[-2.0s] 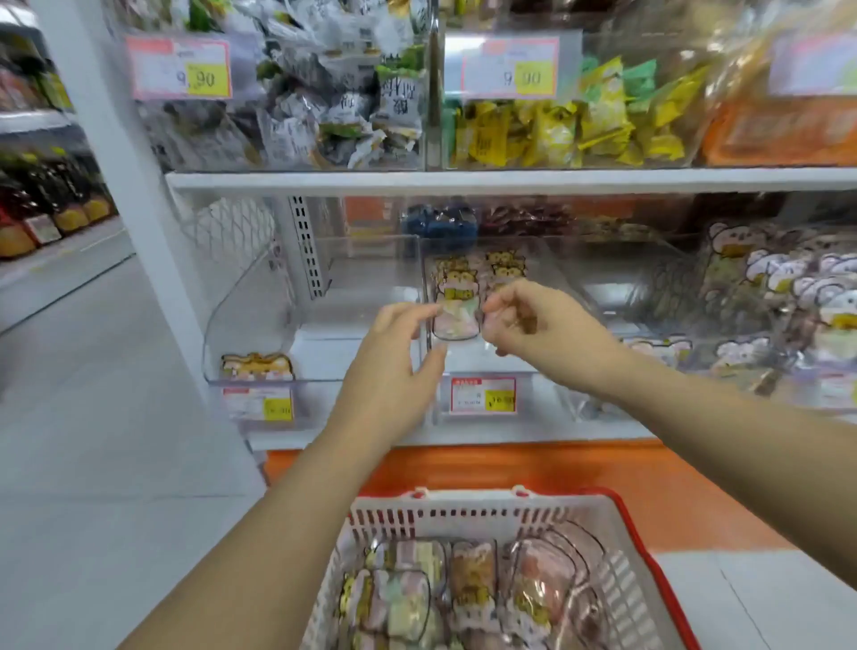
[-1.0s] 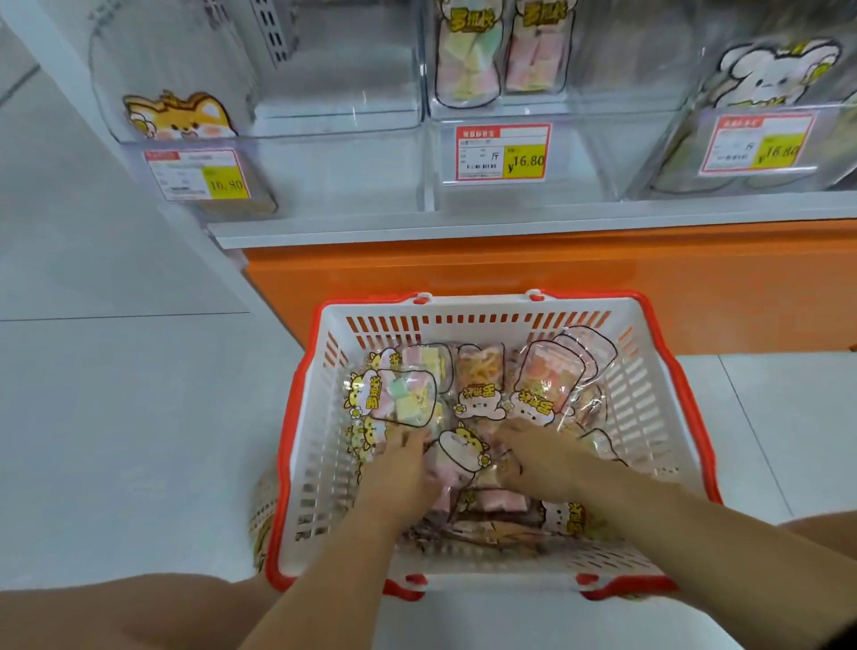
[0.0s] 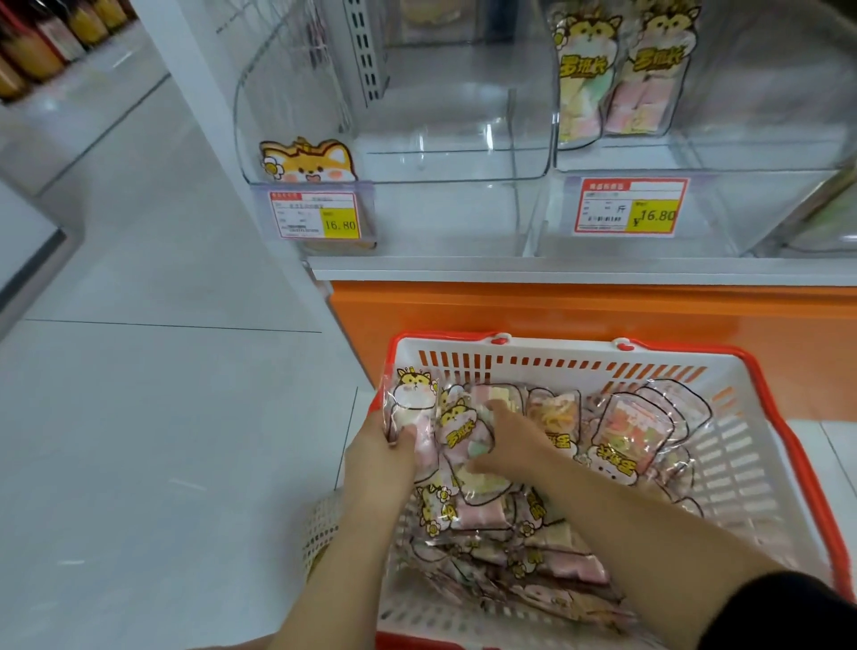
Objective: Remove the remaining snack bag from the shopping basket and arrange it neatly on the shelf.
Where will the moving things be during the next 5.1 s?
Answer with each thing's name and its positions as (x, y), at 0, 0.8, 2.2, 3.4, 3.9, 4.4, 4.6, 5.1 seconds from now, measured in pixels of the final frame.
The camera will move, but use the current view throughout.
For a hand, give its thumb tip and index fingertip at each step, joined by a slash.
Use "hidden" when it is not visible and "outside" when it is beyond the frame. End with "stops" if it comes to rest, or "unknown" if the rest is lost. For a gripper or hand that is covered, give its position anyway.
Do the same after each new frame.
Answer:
bunch of pastel marshmallow bags with yellow cartoon animal: (437, 426) (734, 408) outside (667, 56) (660, 56) (664, 49) (667, 43) (673, 23)
left hand: (406, 427)/(405, 413) (701, 404)/(621, 278) (702, 421)/(680, 299) (565, 102)/(590, 53) (575, 96)/(596, 50) stops
right hand: (466, 467)/(490, 408) (695, 391)/(658, 391) (720, 364)/(756, 239) (703, 67)/(682, 55) (674, 104)/(705, 6) (686, 108)/(610, 54) (686, 95)/(620, 33) (623, 153)/(574, 146)

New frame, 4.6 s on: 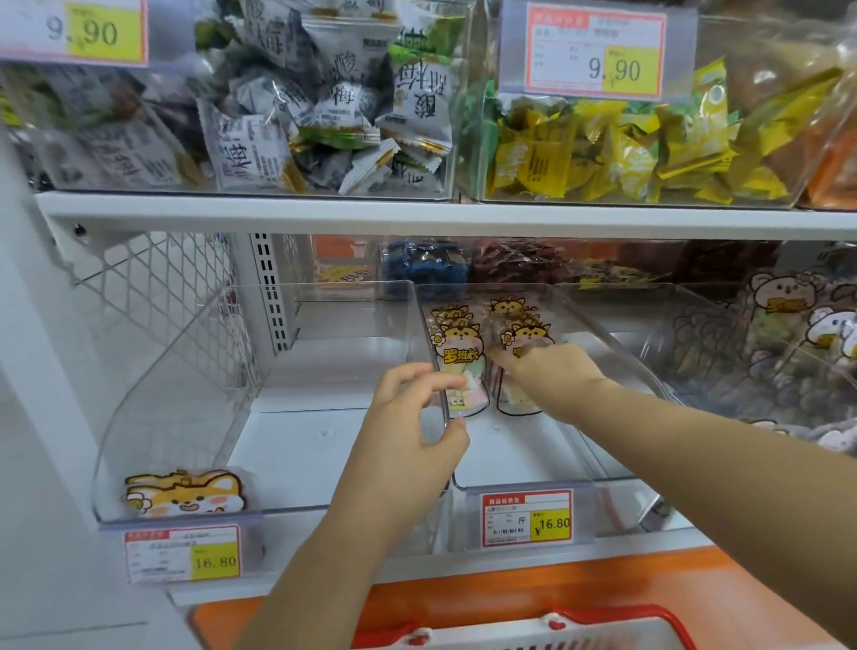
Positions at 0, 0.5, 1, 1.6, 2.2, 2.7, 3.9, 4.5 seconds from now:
left hand: (462, 413)/(475, 380) (462, 415)/(476, 379) (461, 419)/(475, 380) (458, 416)/(473, 382) (514, 625)/(534, 574) outside outside outside
right hand: (545, 374)/(487, 330) (509, 418)/(467, 407) (499, 413)/(452, 408) (536, 413)/(515, 409) outside outside outside outside

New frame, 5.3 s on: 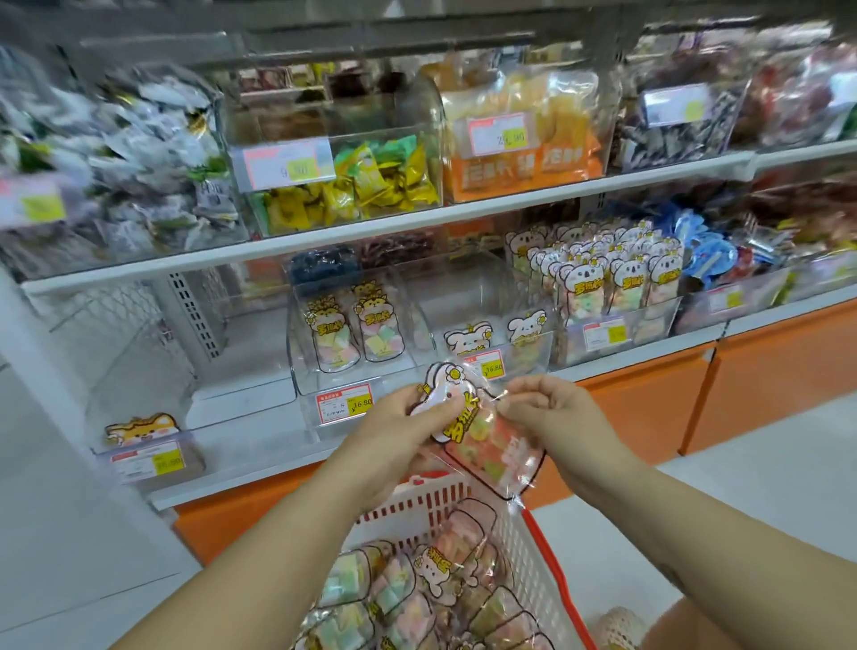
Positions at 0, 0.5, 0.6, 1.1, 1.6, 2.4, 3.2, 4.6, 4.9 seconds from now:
bunch of pink-orange candy bags with white bunny: (479, 432) (484, 278) (492, 257) (504, 290) (521, 312) (521, 321) (519, 331) stops
left hand: (460, 397)/(458, 406) (463, 258)/(474, 247) (475, 245)/(485, 226) (497, 270)/(504, 269) (528, 309)/(518, 321) (522, 320)/(519, 330) (510, 329)/(522, 326) (351, 559)/(368, 546) outside
right hand: (496, 412)/(501, 398) (548, 295)/(545, 289) (547, 302)/(542, 289) (537, 320)/(529, 302) (527, 324)/(522, 309) (527, 327)/(525, 314) (529, 324)/(527, 320) (440, 523)/(429, 518) (455, 635)/(455, 630)

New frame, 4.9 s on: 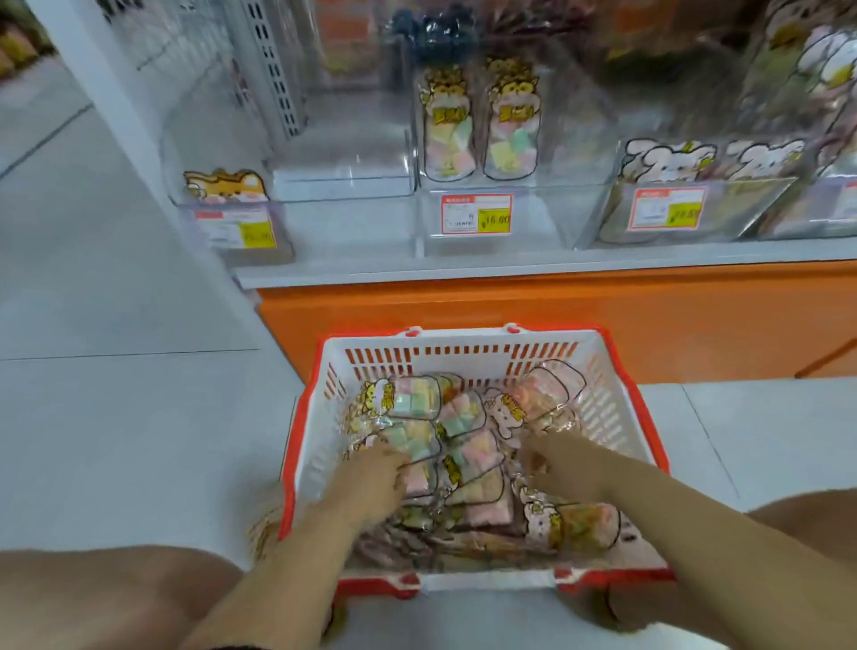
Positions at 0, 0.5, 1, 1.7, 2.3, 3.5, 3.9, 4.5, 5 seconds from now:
bunch of green-orange candy bags with white bunny: (573, 525) (567, 521) (573, 493) (481, 414) (466, 414) (694, 337) outside (646, 119) (619, 164)
left hand: (401, 480)/(407, 471) (415, 490)/(419, 468) (424, 500)/(425, 464) (479, 427)/(470, 418) (457, 420)/(452, 410) (652, 375)/(645, 308) (711, 147)/(697, 12) (602, 153)/(618, 107) (595, 157)/(633, 101)
right hand: (526, 481)/(523, 476) (578, 510)/(553, 492) (574, 467)/(578, 473) (540, 413)/(538, 432) (557, 455)/(548, 455) (694, 359)/(677, 291) (835, 113)/(851, 80) (651, 129)/(651, 105) (612, 179)/(611, 151)

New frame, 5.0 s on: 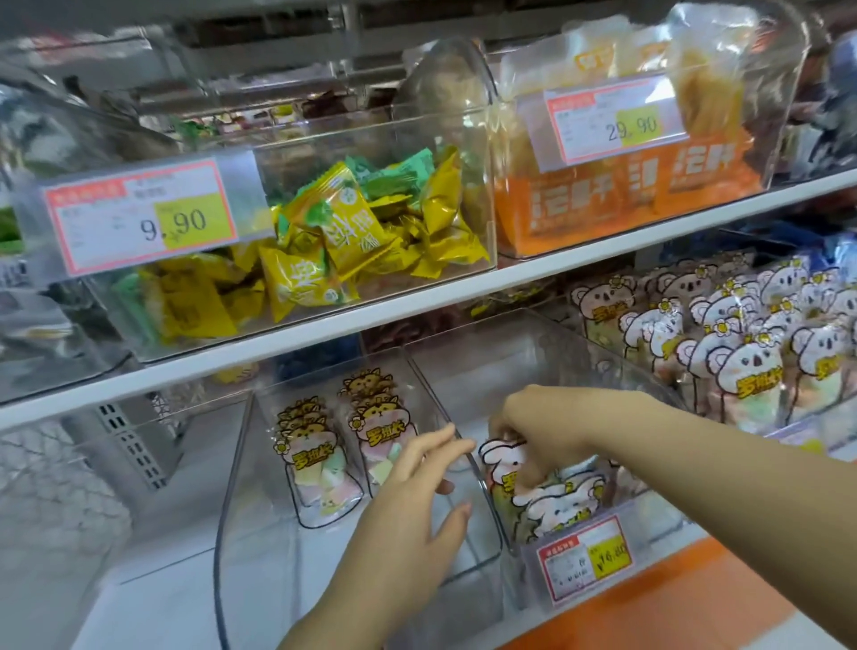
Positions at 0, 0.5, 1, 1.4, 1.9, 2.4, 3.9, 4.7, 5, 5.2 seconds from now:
left hand: (477, 500)/(489, 443) (469, 504)/(486, 447) (465, 496)/(482, 438) outside/(481, 595) outside outside outside outside outside outside
right hand: (512, 494)/(499, 447) (510, 477)/(494, 444) (508, 468)/(494, 421) (522, 642)/(499, 578) outside outside outside outside outside outside

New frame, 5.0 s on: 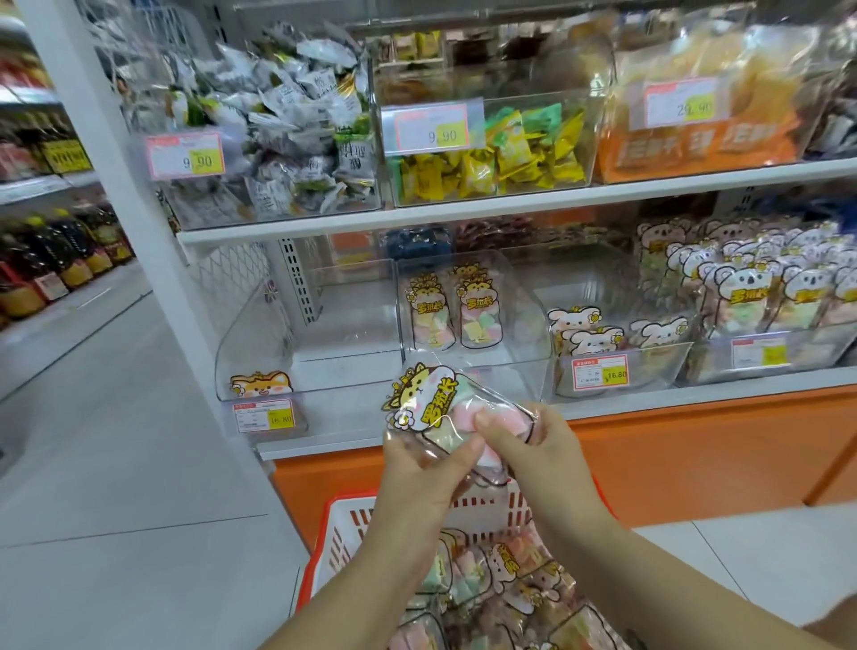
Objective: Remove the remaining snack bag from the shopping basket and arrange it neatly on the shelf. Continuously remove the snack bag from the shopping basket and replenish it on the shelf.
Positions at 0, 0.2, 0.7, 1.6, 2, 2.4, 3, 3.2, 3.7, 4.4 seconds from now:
bunch of pink and green marshmallow bags with yellow cartoon animal: (458, 420) (452, 409) (433, 324) (443, 334) (439, 330) (434, 328) stops
left hand: (497, 441)/(447, 428) (469, 443)/(437, 415) (431, 359)/(399, 298) (411, 386)/(408, 341) (408, 384)/(406, 341) (410, 385)/(405, 341) (403, 420)/(416, 382) (411, 496)/(428, 471) outside/(415, 628) outside
right hand: (476, 421)/(493, 415) (464, 419)/(482, 402) (424, 350)/(437, 322) (431, 345)/(456, 324) (440, 350)/(460, 333) (435, 348)/(456, 327) (438, 356)/(428, 341) (454, 494)/(441, 485) outside/(478, 624) (518, 644)/(518, 646)

